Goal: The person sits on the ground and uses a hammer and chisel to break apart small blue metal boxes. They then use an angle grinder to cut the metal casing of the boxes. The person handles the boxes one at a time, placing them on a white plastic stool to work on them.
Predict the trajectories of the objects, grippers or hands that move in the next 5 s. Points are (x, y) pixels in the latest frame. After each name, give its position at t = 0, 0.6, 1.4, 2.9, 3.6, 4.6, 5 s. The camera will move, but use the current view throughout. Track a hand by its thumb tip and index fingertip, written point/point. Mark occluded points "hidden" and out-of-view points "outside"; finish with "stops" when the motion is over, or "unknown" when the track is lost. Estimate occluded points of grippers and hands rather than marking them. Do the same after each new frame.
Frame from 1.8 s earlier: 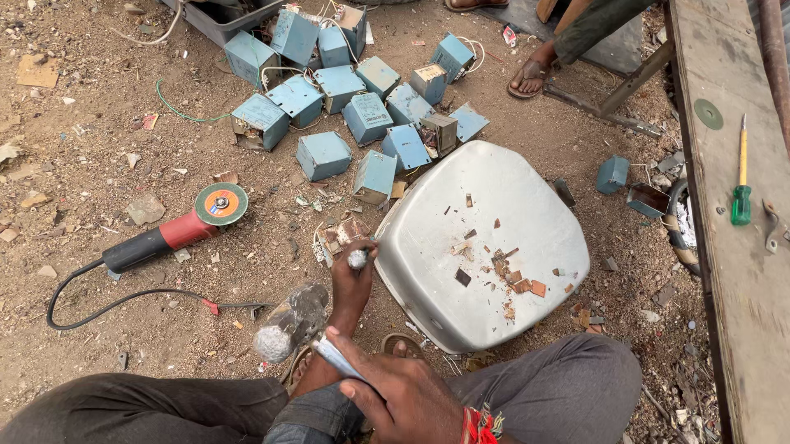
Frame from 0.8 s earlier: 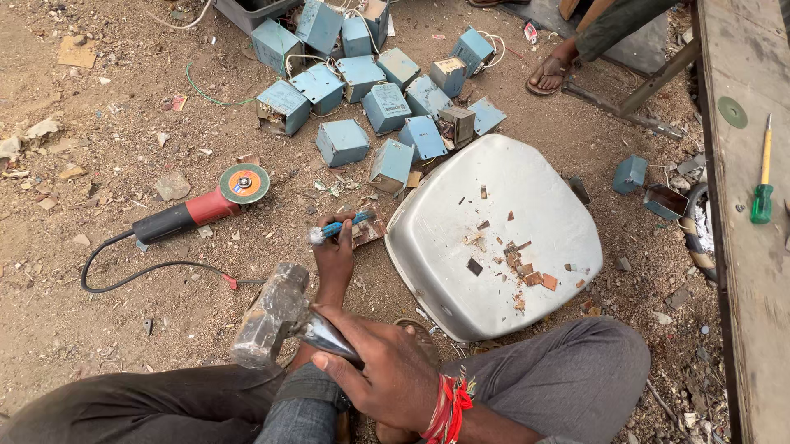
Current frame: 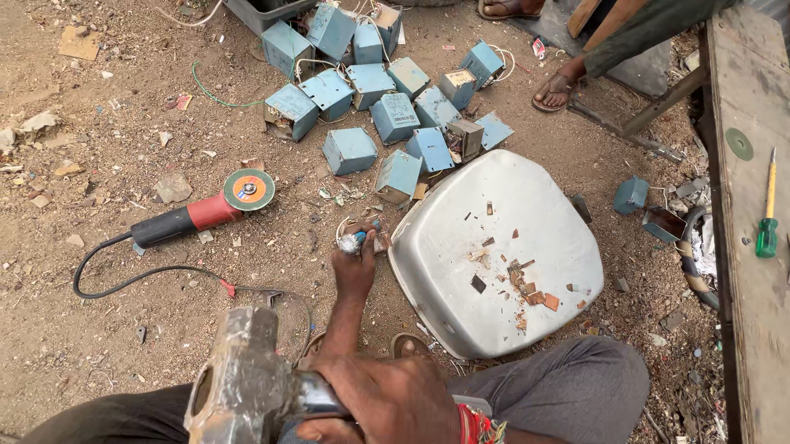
steel-handled sledge hammer: (278, 392) (302, 363) (369, 288) (455, 336) (451, 335) (543, 283) (616, 292)
blue chisel: (355, 241) (356, 241) (375, 235) (363, 223) (390, 236) (399, 231) (405, 233)
left hand: (373, 234)/(371, 229) (373, 233)/(371, 227) (383, 231)/(382, 226) (381, 209)/(379, 229) (415, 222)/(407, 245) (423, 224)/(420, 220) (424, 230)/(418, 237)
right hand: (314, 416)/(326, 378) (326, 371)/(342, 338) (365, 296)/(385, 292) (458, 323)/(444, 344) (453, 329)/(440, 348) (568, 290)/(523, 310) (631, 332)/(552, 301)

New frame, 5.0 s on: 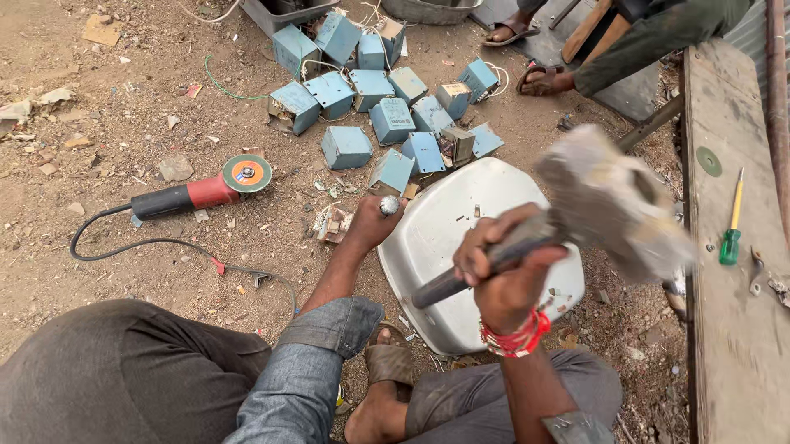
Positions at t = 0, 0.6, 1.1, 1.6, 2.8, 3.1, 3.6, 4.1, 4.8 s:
steel-handled sledge hammer: (549, 227) (513, 263) (474, 297) (452, 306) (449, 305) (448, 305) (449, 305) (449, 299) (513, 274)
blue chisel: (388, 207) (362, 196) (353, 209) (371, 196) (371, 196) (405, 240) (372, 204) (373, 202) (377, 196)
left hand: (405, 205)/(399, 212) (388, 189)/(390, 195) (375, 192)/(374, 211) (390, 177)/(384, 200) (394, 183)/(386, 205) (421, 225)/(413, 241) (396, 186)/(384, 207) (405, 187)/(394, 202) (397, 179)/(387, 192)
right hand: (559, 258)/(498, 241) (529, 270)/(492, 285) (483, 290)/(459, 307) (459, 292)/(443, 309) (454, 289)/(438, 308) (453, 292)/(436, 309) (455, 290)/(438, 309) (457, 286)/(442, 303) (527, 287)/(485, 292)

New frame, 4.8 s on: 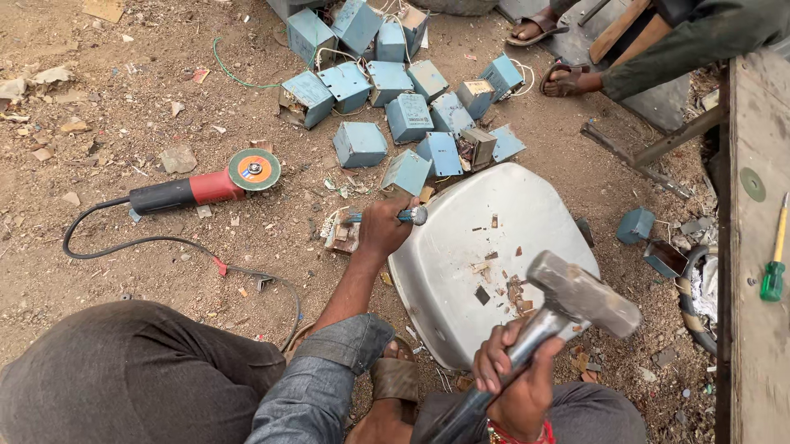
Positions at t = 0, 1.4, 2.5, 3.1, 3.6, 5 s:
steel-handled sledge hammer: (546, 327) (438, 311) (455, 276) (445, 338) (433, 342) (465, 205)
blue chisel: (395, 216) (385, 223) (339, 192) (320, 179) (304, 189) (333, 181)
left hand: (418, 200)/(406, 211) (414, 204)/(403, 215) (349, 176)/(353, 188) (334, 158)/(340, 174) (319, 171)/(326, 190) (351, 174)/(352, 186)
right hand: (562, 344)/(512, 342) (445, 311)/(426, 332) (459, 274)/(445, 299) (448, 334)/(437, 358) (433, 339)/(426, 364) (494, 230)/(463, 265)

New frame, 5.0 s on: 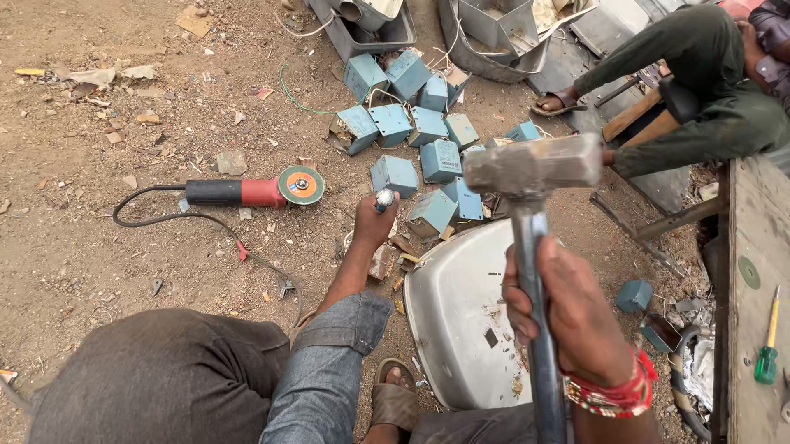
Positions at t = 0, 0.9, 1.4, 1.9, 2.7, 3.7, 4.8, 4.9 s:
steel-handled sledge hammer: (531, 228) (473, 303) (481, 352) (478, 353) (476, 352) (503, 185) (568, 144) (420, 227)
blue chisel: (383, 202) (347, 190) (364, 201) (348, 178) (378, 199) (383, 203) (386, 208) (388, 210)
left hand: (401, 199)/(397, 210) (365, 175)/(365, 193) (379, 180)/(378, 204) (364, 160)/(369, 184) (397, 195)/(391, 214) (396, 194)/(393, 206) (398, 208)/(397, 215) (396, 207)/(395, 214)
right hand: (554, 249)/(517, 278) (477, 314)/(461, 324) (480, 346)/(470, 357) (477, 347)/(466, 358) (469, 349)/(462, 363) (516, 206)/(495, 231) (545, 196)/(510, 194) (412, 233)/(417, 255)

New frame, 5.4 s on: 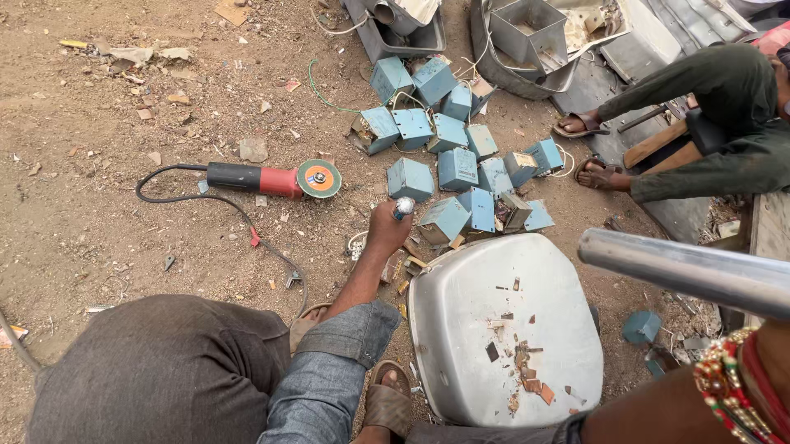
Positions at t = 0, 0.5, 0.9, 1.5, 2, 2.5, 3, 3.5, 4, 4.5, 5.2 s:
steel-handled sledge hammer: (691, 269) (614, 219) (497, 202) (705, 281) (691, 254) (427, 250) (762, 313) (679, 252) (429, 258) (700, 387) (436, 330)
blue chisel: (402, 210) (392, 206) (396, 210) (405, 210) (400, 210) (389, 215) (409, 214) (399, 220) (402, 229) (403, 239) (366, 220)
left hand: (410, 209)/(408, 211) (403, 201)/(402, 208) (406, 210)/(405, 212) (414, 210)/(412, 212) (411, 209)/(411, 209) (402, 213)/(401, 216) (415, 217)/(412, 221) (408, 216)/(406, 217) (408, 228)/(406, 230) (426, 231)/(422, 233) (384, 204)/(380, 225)
right hand: outside/(739, 269) (647, 266)/(575, 284) (486, 232)/(469, 249) (774, 282)/(675, 258) (589, 267)/(548, 297) (434, 272)/(430, 298) outside/(701, 297) (634, 310)/(572, 330) (437, 287)/(432, 316) outside/(758, 328) (432, 348)/(427, 370)

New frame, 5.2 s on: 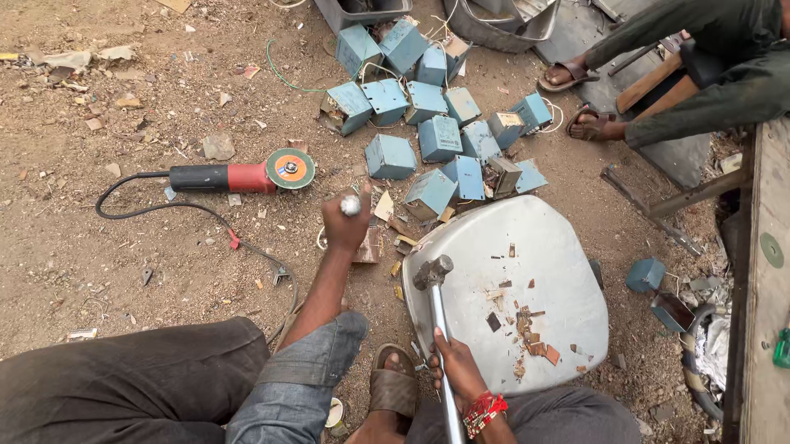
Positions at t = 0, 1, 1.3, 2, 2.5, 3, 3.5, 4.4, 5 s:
steel-handled sledge hammer: (438, 311) (399, 326) (418, 317) (409, 292) (448, 345) (425, 349) (419, 348) (423, 356) (411, 335)
blue chisel: (351, 207) (359, 217) (362, 217) (355, 238) (332, 209) (296, 192) (353, 205) (321, 200) (302, 217)
left hand: (367, 187)/(366, 211) (378, 204)/(375, 225) (381, 206)/(376, 223) (375, 236)/(376, 240) (352, 190)/(350, 212) (312, 172)/(316, 185) (375, 197)/(368, 218) (336, 184)/(340, 201) (294, 176)/(304, 186)
right hand: (435, 330)/(432, 353) (390, 335)/(394, 349) (422, 334)/(414, 349) (415, 312)/(417, 336) (453, 350)/(442, 372) (429, 363)/(424, 381) (421, 365)/(420, 384) (418, 371)/(427, 391) (409, 349)/(409, 362)

